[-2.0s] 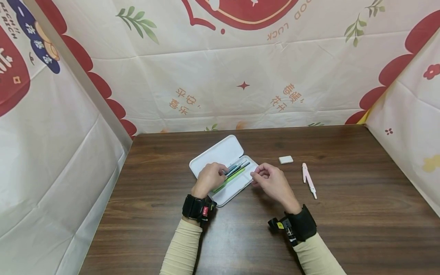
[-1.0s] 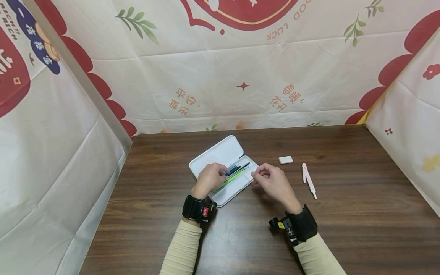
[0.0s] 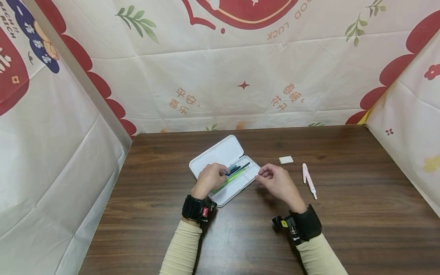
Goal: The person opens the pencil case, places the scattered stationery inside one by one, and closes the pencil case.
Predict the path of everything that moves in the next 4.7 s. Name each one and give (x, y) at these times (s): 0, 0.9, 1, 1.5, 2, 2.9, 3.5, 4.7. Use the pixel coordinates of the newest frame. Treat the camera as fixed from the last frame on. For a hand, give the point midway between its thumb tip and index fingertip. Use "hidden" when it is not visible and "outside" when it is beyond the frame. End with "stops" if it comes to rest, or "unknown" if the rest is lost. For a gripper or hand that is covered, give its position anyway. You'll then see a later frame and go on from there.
right hand: (265, 177) (281, 173) (282, 173) (289, 172) (305, 172) (324, 179) (321, 184) (317, 186)

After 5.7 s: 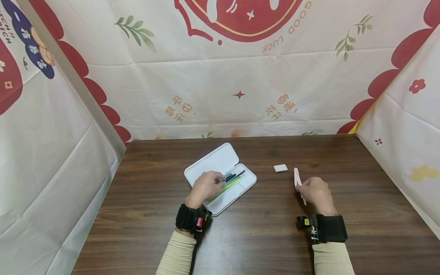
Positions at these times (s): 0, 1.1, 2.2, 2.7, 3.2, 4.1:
pink drawing compass: (299, 185) (278, 184) (270, 185) (264, 186) (261, 186) (257, 187)
left hand: (233, 183) (237, 181) (244, 180) (249, 179) (251, 179) (253, 178)
right hand: (306, 191) (285, 186) (275, 187) (268, 187) (264, 186) (259, 189)

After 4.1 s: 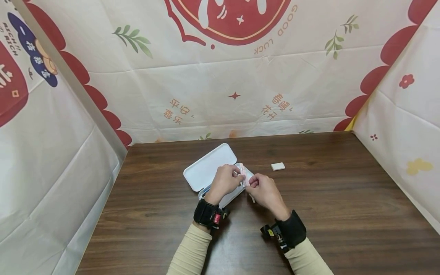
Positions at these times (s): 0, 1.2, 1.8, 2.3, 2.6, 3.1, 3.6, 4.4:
pink drawing compass: (246, 180) (245, 180) (242, 179) (238, 179) (237, 180) (235, 179) (232, 180) (231, 181)
left hand: (250, 176) (250, 175) (247, 174) (244, 173) (244, 172) (242, 171) (242, 174) (242, 176)

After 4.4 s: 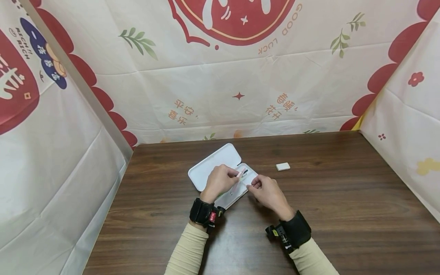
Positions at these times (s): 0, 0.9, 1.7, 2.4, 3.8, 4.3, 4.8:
pink drawing compass: (236, 181) (235, 182) (233, 184) (234, 190) (232, 196) stops
left hand: (247, 177) (244, 179) (243, 183) (243, 187) (243, 188) (241, 188) (238, 189)

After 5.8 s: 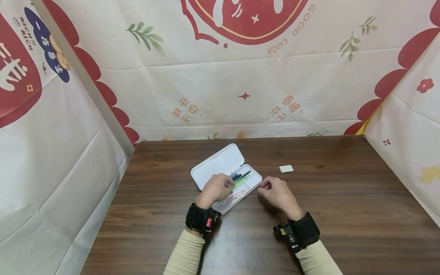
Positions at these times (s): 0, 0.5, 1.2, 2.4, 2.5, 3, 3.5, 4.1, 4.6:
right hand: (267, 190) (275, 186) (287, 181) (297, 173) (296, 173) (292, 170) stops

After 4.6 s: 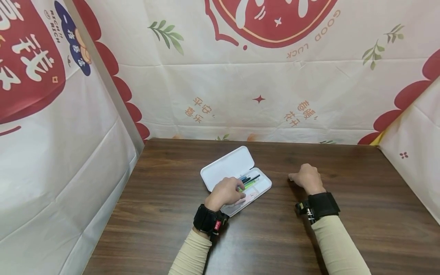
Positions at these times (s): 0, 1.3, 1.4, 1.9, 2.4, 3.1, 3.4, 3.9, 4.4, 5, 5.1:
white eraser: hidden (288, 175) (287, 176) (282, 176) (278, 176) (276, 176) (274, 175) (273, 176) (271, 177) (265, 179) (264, 179)
right hand: (303, 176) (293, 181) (293, 181) (289, 181) (285, 179) (283, 179) (281, 179) (279, 179) (277, 180) (270, 183) (270, 183)

